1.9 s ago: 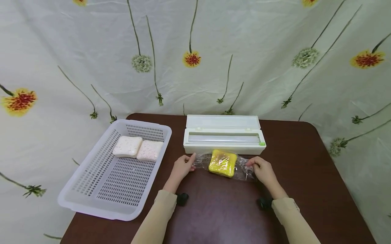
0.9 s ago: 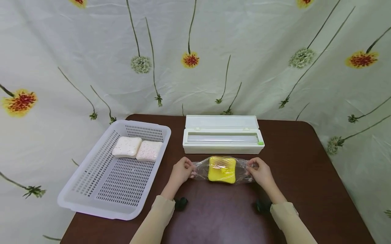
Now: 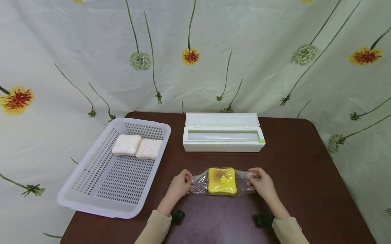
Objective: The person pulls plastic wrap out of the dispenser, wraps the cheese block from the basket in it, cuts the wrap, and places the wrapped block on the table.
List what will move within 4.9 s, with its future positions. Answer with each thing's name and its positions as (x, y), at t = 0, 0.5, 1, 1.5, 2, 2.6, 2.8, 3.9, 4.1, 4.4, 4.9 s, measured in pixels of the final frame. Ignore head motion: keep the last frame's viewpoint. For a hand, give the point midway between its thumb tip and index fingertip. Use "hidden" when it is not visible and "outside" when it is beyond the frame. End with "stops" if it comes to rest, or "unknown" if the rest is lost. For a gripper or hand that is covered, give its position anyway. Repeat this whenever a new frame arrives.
left hand: (184, 179) (187, 176) (190, 175) (195, 172) (197, 172) (198, 171) (200, 172) (205, 177) (199, 177) (202, 180) (208, 176)
right hand: (241, 174) (239, 171) (234, 173) (230, 170) (228, 175) (218, 176) (217, 176) (218, 178) (220, 179) (220, 184) (220, 174)

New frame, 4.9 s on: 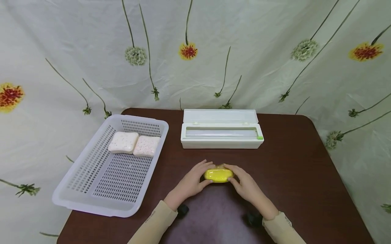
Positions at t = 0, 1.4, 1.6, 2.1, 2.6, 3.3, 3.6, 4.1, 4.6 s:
yellow cheese block in plastic wrap: (219, 175) (245, 168) (267, 163) (282, 159) (282, 158) (281, 158) (280, 157) (284, 159) (284, 159)
left hand: (206, 174) (201, 167) (201, 170) (201, 173) (201, 176) (180, 166) (169, 160) (176, 143) (182, 135)
right hand: (218, 172) (244, 164) (266, 159) (282, 155) (283, 156) (281, 156) (272, 150) (252, 139) (247, 133)

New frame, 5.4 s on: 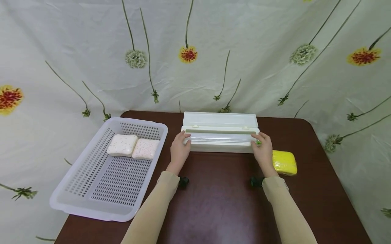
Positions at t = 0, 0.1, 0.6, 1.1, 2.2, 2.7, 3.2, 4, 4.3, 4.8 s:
clear plastic wrap sheet: hidden hidden (221, 140) (221, 139) (222, 135) (224, 131) (225, 123) (228, 108) (228, 108) (230, 128)
left hand: (183, 137) (183, 137) (183, 137) (182, 135) (182, 128) (182, 119) (182, 108) (176, 83) (174, 82) (166, 109)
right hand: (244, 138) (244, 138) (244, 138) (245, 137) (247, 132) (251, 124) (259, 112) (279, 82) (285, 82) (289, 127)

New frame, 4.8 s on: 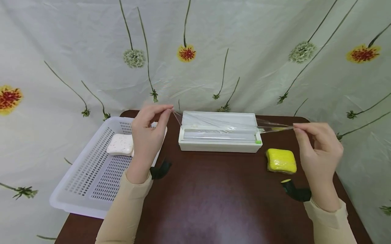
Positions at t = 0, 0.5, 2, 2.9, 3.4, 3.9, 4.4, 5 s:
clear plastic wrap sheet: (227, 127) (224, 155) (219, 177) (219, 180) stops
left hand: (164, 108) (162, 169) (178, 209) (176, 214) (174, 216) (168, 207) (131, 160) (107, 131)
right hand: (287, 125) (280, 183) (247, 208) stops

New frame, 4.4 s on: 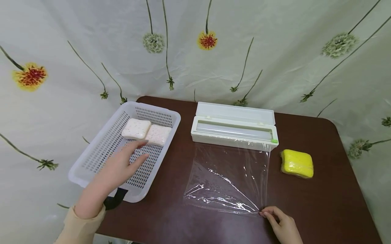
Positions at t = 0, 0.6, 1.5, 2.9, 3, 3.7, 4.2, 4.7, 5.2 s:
white speckled cheese block: (136, 129) (136, 129) (138, 130) (127, 116) (131, 114) (216, 164) (224, 175) (225, 178) (225, 179)
left hand: (141, 148) (122, 116) (128, 131) (115, 113) (119, 111) (203, 159) (213, 172) (214, 176) (209, 179)

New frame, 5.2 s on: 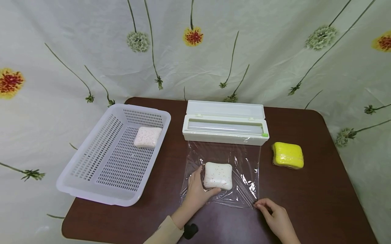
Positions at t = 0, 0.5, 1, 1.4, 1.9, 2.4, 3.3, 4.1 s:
left hand: (203, 177) (187, 206) (179, 200) (181, 188) (182, 174) (182, 176) (178, 169) (187, 183)
right hand: (249, 205) (251, 206) (254, 204) (257, 196) (253, 181) (248, 180) (250, 180) (238, 188)

